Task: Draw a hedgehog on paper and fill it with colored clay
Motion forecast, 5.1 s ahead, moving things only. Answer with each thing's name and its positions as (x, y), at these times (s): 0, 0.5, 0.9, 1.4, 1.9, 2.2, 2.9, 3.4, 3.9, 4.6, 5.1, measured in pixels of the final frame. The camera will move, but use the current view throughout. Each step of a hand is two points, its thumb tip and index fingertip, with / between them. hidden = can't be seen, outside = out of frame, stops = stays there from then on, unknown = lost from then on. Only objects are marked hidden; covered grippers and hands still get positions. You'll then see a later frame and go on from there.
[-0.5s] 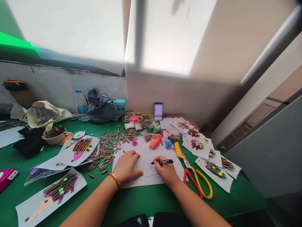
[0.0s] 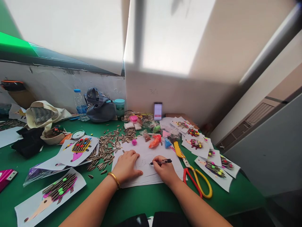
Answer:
black pen: (161, 162) (162, 162) (162, 161) (165, 160) (164, 159) (164, 159) (166, 159) (167, 158) (166, 160) (156, 162) (156, 162)
right hand: (155, 162)/(152, 164) (156, 162)/(153, 164) (156, 161)/(154, 163) (158, 160)/(156, 162) (158, 160)/(156, 162) (158, 160)/(157, 162) (159, 159)/(158, 161) (160, 159)/(158, 161) (159, 157)/(156, 156) (151, 161)/(147, 161) (151, 161)/(147, 162)

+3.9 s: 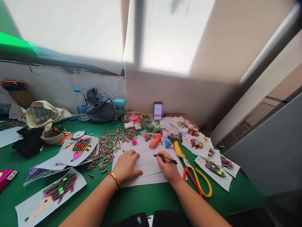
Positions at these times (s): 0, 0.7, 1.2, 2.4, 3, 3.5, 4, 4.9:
black pen: (166, 160) (156, 161) (156, 161) (154, 165) (155, 164) (160, 160) (164, 158) (156, 160)
right hand: (159, 157)/(156, 156) (151, 160)/(147, 161) (151, 160)/(147, 161) (149, 165)/(144, 166) (150, 164)/(145, 165) (154, 158)/(151, 158) (158, 155)/(155, 156) (151, 158)/(149, 160)

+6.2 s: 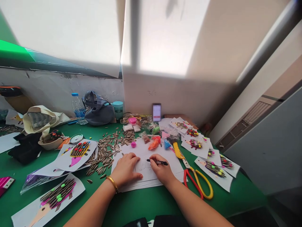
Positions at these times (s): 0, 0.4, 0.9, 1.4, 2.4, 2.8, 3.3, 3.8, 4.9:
right hand: (152, 160)/(150, 160) (152, 160)/(149, 159) (152, 161)/(149, 160) (153, 161)/(150, 161) (153, 162)/(150, 163) (153, 163)/(150, 165) (153, 164)/(150, 166) (154, 165)/(152, 166) (155, 162)/(152, 163)

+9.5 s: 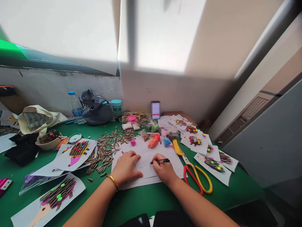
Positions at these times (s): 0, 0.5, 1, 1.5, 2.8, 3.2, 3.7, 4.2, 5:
right hand: (156, 161)/(153, 163) (158, 161)/(155, 163) (158, 161)/(155, 162) (158, 160)/(155, 162) (157, 158)/(154, 159) (157, 156)/(155, 157) (159, 156)/(157, 157) (159, 157)/(156, 159) (159, 160)/(156, 161)

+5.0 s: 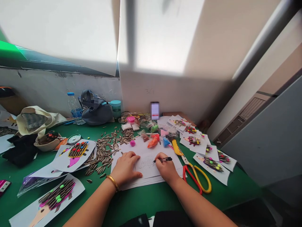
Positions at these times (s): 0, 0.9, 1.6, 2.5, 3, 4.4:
right hand: (159, 160)/(156, 162) (162, 159)/(159, 161) (160, 159)/(158, 160) (159, 158)/(156, 158) (161, 158)/(159, 159) (173, 155)/(166, 152)

